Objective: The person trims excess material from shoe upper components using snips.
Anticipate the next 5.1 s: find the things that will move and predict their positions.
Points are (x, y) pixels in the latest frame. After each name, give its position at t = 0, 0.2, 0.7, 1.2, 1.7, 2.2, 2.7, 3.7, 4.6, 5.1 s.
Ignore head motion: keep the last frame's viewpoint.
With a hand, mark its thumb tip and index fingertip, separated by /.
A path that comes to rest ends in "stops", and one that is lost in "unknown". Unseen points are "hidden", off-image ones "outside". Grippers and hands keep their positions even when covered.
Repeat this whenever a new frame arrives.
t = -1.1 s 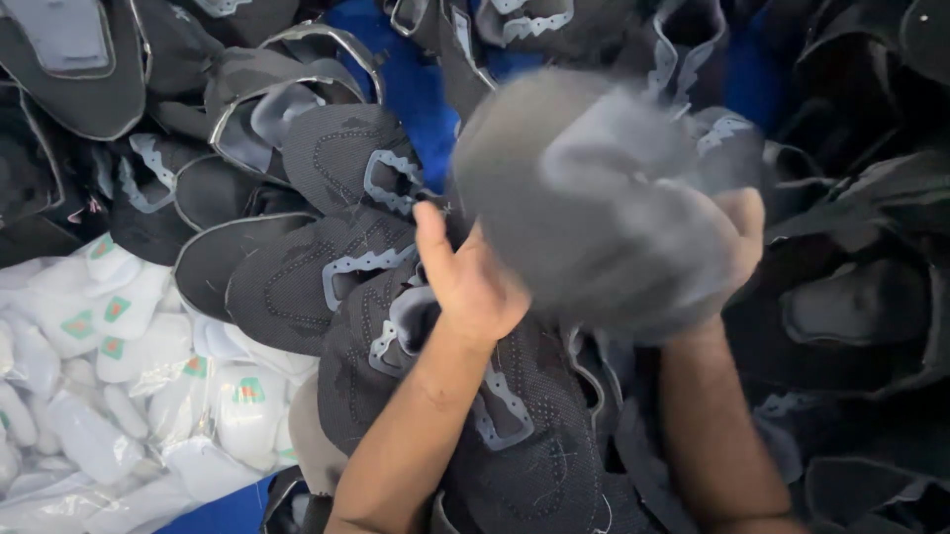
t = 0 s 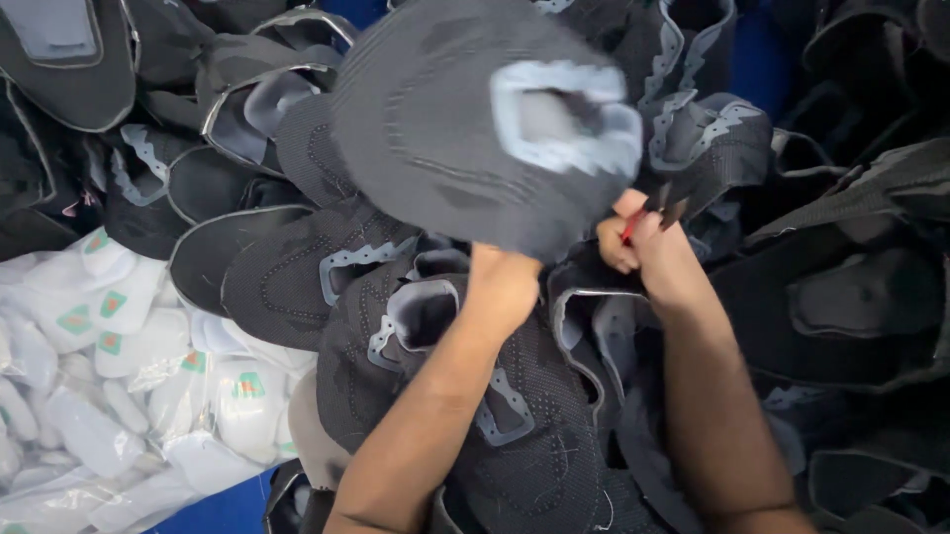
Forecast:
black knit shoe upper with gray eyelet trim: (487, 122) (608, 180) (581, 145) (700, 192) (597, 128) (543, 164) (615, 170) (502, 142) (561, 165) (552, 156)
red-handled thread snips: (653, 217) (759, 193) (687, 245) (670, 263) (652, 283) (698, 220) (762, 207) (645, 173) (611, 201) (598, 209)
left hand: (530, 240)/(529, 192) (494, 233)/(531, 190) (408, 237)/(580, 168) (517, 254)/(617, 209) (564, 226)/(582, 187) (582, 235)/(593, 215) (547, 223)/(569, 175) (505, 207)/(477, 173) (509, 183)/(502, 152) (503, 183)/(490, 156)
right hand: (655, 203)/(612, 213) (717, 176)/(688, 203) (642, 218)/(632, 194) (637, 240)/(622, 235) (607, 240)/(598, 247) (664, 210)/(621, 205) (690, 181)/(709, 141) (629, 184)/(639, 183) (600, 209)/(609, 220) (572, 218)/(596, 220)

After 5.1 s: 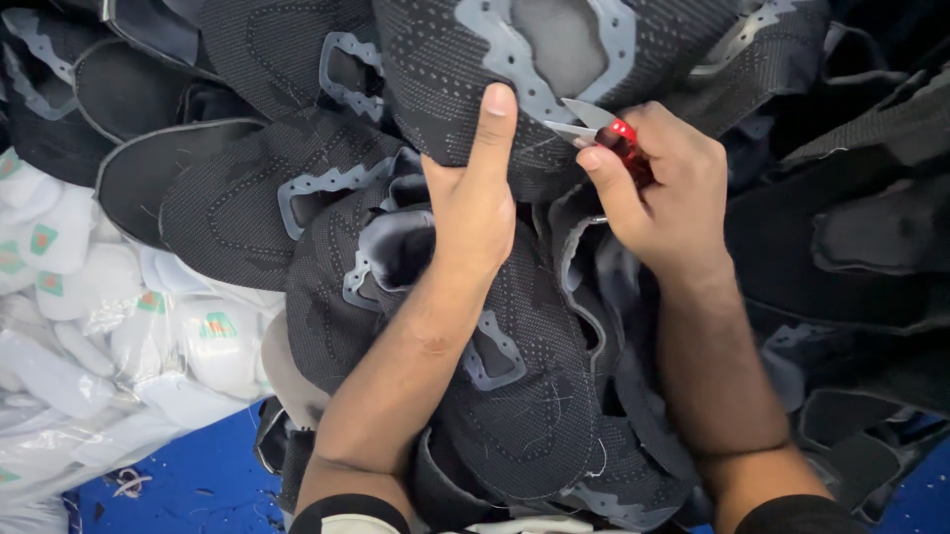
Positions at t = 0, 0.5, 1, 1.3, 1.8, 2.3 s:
black knit shoe upper with gray eyelet trim: (557, 62) (565, 69) (568, 62) (610, 72) (800, 88) (554, 92)
red-handled thread snips: (612, 135) (707, 118) (819, 78) (783, 142) (837, 207) (703, 196)
left hand: (493, 100)/(477, 63) (493, 102)/(485, 58) (500, 113)/(495, 67) (535, 125)/(521, 78) (553, 130)/(526, 55) (414, 109)/(512, 60)
right hand: (580, 147)/(607, 148) (724, 131)/(668, 156) (782, 78)/(743, 73) (708, 136)/(724, 85) (728, 163)/(782, 102) (632, 195)/(611, 152)

